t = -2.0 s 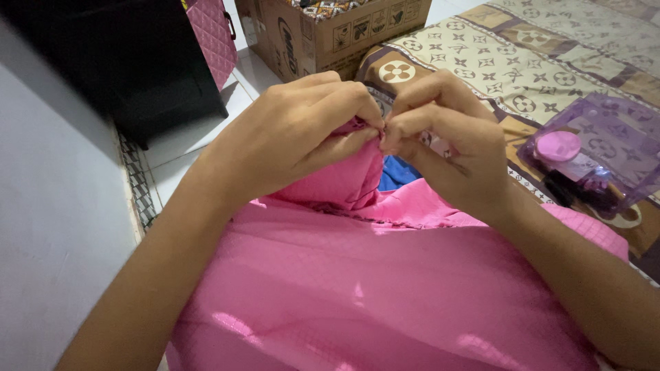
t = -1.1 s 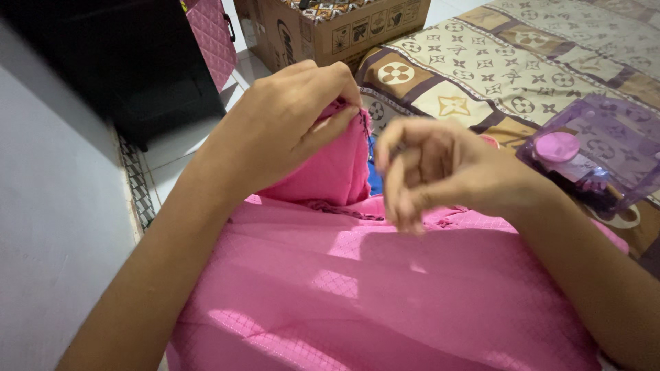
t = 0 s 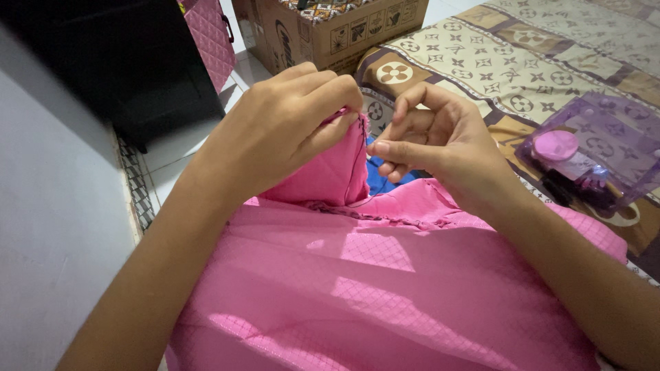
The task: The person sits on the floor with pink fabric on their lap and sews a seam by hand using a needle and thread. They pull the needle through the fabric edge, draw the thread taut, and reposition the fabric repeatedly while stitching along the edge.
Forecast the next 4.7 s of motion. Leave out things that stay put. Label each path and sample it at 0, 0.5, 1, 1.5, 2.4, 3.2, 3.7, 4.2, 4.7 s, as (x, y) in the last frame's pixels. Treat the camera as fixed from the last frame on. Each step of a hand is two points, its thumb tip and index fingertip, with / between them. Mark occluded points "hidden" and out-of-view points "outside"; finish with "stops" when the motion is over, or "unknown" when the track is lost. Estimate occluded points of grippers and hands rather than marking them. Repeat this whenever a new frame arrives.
sewing needle with black thread: (369, 149) (365, 151) (369, 154) (367, 153) (371, 153) (367, 143) (376, 135) hidden hidden
left hand: (353, 121)/(345, 110) (351, 152)/(350, 138) (346, 152)/(346, 142) (356, 151)/(350, 126) (347, 160)/(341, 154) (346, 157)/(355, 145) (341, 157)/(353, 147) (341, 164)/(350, 159) (340, 167)/(352, 164)
right hand: (384, 144)/(397, 121) (379, 152)/(394, 129) (379, 154)/(402, 129) (378, 158)/(407, 134) (384, 149)/(419, 139) (374, 160)/(370, 135) (389, 132)/(382, 133) (456, 38)/(448, 44) outside

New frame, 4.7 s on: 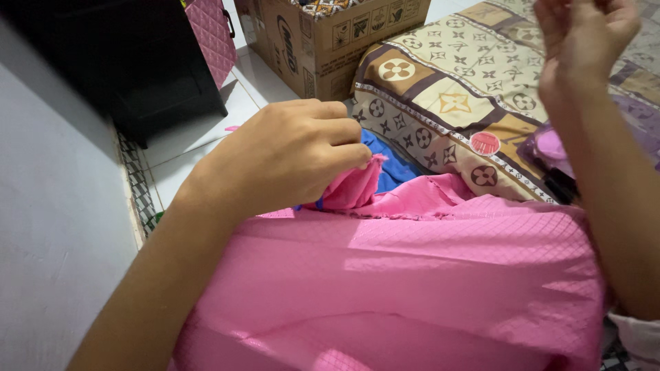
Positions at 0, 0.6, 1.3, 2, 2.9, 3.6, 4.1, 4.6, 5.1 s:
left hand: (347, 164)/(358, 161) (346, 147)/(332, 154) (339, 165)/(355, 155) (351, 170)/(361, 159) (358, 163)/(359, 158) (364, 156)/(359, 150) (372, 151)/(359, 148) stops
right hand: outside (579, 3)/(574, 4) (402, 159)/(391, 153) (394, 162)/(385, 158) (395, 173)/(386, 166) (399, 160)/(397, 155) (401, 155)/(424, 132) (399, 152)/(413, 122) (398, 154)/(416, 122)

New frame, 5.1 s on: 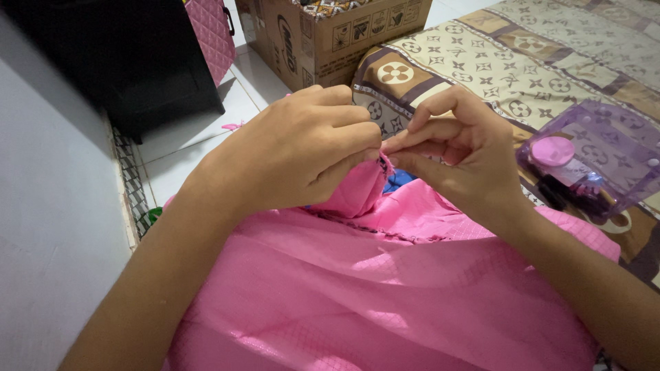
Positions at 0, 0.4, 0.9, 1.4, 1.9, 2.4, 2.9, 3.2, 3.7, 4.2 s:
pink fabric: (376, 280) (376, 280) (376, 280) (378, 279) (378, 279) (369, 273) (381, 262) (380, 257) (379, 280) (380, 280)
sewing needle with black thread: (386, 154) (384, 156) (385, 162) (388, 166) (386, 168) (405, 172) (622, 247) (602, 234) (564, 208) (400, 173)
left hand: (375, 157)/(359, 155) (372, 158)/(361, 156) (371, 157)/(361, 155) (368, 155)/(356, 155) (369, 154)/(359, 154) (343, 133)/(336, 131) (331, 135)/(321, 132) (327, 126)/(313, 130) (357, 140)/(357, 135) (376, 141)/(354, 142)
right hand: (398, 158)/(416, 127) (399, 154)/(419, 125) (407, 152)/(424, 126) (410, 161)/(405, 143) (389, 175)/(392, 160) (412, 180)/(422, 175) outside outside outside/(641, 136) (411, 172)/(409, 190)

